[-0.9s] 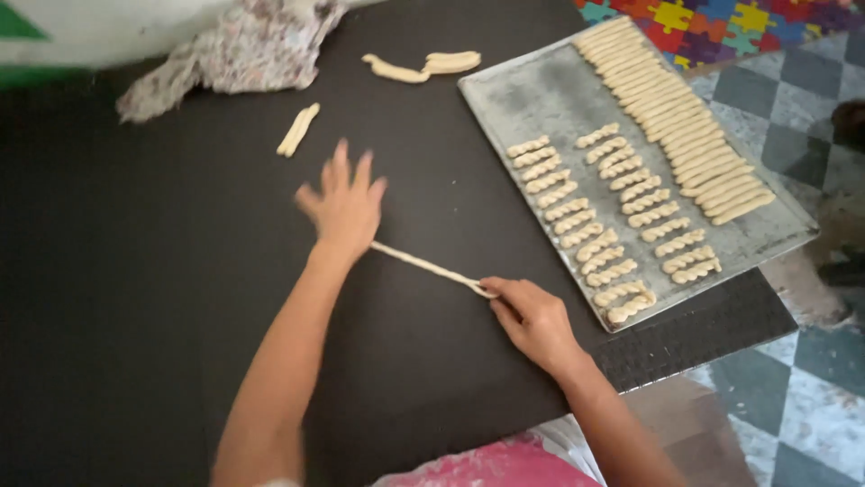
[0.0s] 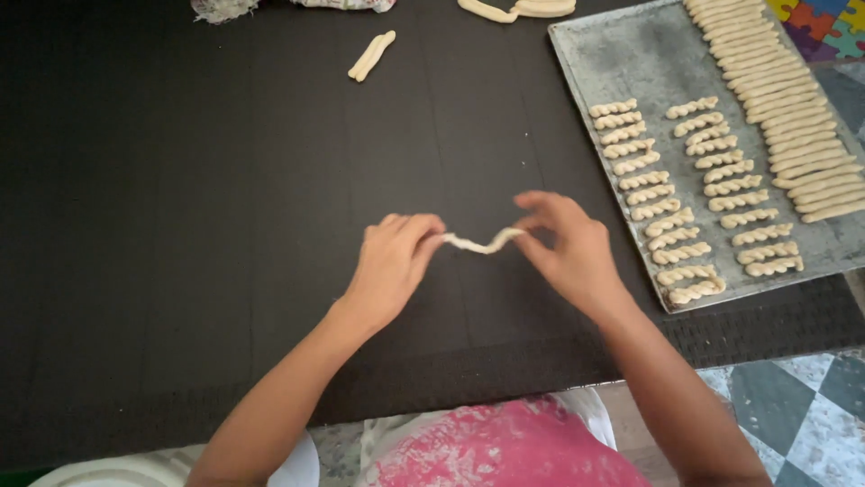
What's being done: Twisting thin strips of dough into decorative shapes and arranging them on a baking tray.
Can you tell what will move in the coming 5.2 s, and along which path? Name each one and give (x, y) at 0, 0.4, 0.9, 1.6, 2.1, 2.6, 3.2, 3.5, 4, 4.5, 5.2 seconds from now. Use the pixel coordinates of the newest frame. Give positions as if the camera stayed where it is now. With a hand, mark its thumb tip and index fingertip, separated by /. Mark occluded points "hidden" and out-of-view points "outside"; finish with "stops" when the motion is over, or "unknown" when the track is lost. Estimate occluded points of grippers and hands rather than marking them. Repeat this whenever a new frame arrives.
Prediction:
thin dough strip: (481, 248) (505, 229) (537, 224) (637, 115) (616, 56) (616, 89) stops
thin dough strip: (834, 211) (834, 211) (834, 211) (834, 211) (834, 211) (834, 211) (834, 211) (828, 209) (556, 236) (472, 247) (440, 224)
left hand: (443, 241)/(443, 232) (499, 228)/(499, 219) (523, 233)/(528, 224) (568, 116)/(568, 116) (601, 65)/(601, 67) (594, 89)/(591, 93) (500, 241)/(514, 228) (502, 271)/(516, 257) (514, 229)/(538, 230) (338, 259)/(341, 259) (286, 235)/(286, 224)
right hand: (518, 236)/(519, 202) (515, 226)/(518, 185) (536, 225)/(545, 213) (650, 102)/(659, 91) (632, 41)/(635, 39) (636, 84)/(640, 83) outside (860, 208)/outside (610, 219)/(595, 210) (611, 231)/(612, 220) (606, 200)/(606, 203)

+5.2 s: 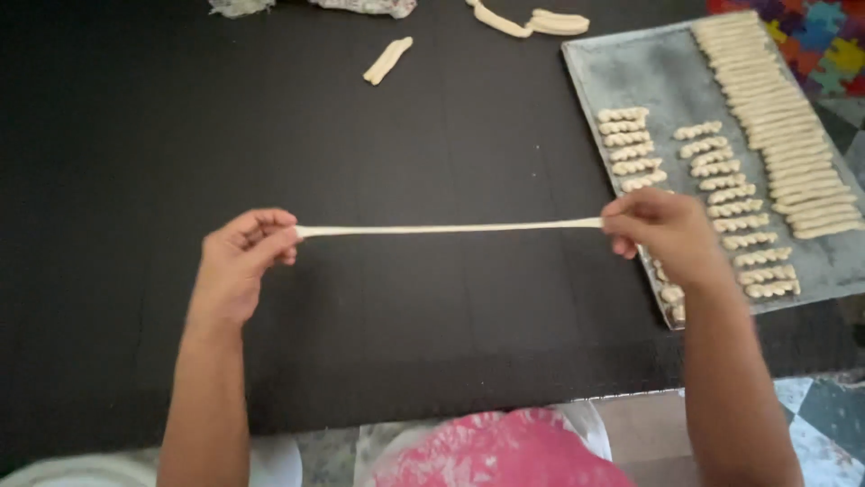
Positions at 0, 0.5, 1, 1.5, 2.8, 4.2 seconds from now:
thin dough strip: (450, 227) (496, 226) (549, 228) (522, 219) (513, 213) (525, 236)
left hand: (294, 229)/(294, 219) (469, 213)/(476, 207) (572, 212)/(568, 201) (427, 188)/(436, 183) (437, 181)/(452, 163) (518, 234)/(523, 232)
right hand: (616, 212)/(615, 216) (540, 207)/(533, 194) (553, 242)/(544, 230) (609, 245)/(612, 241) (581, 251)/(585, 226) (539, 234)/(550, 194)

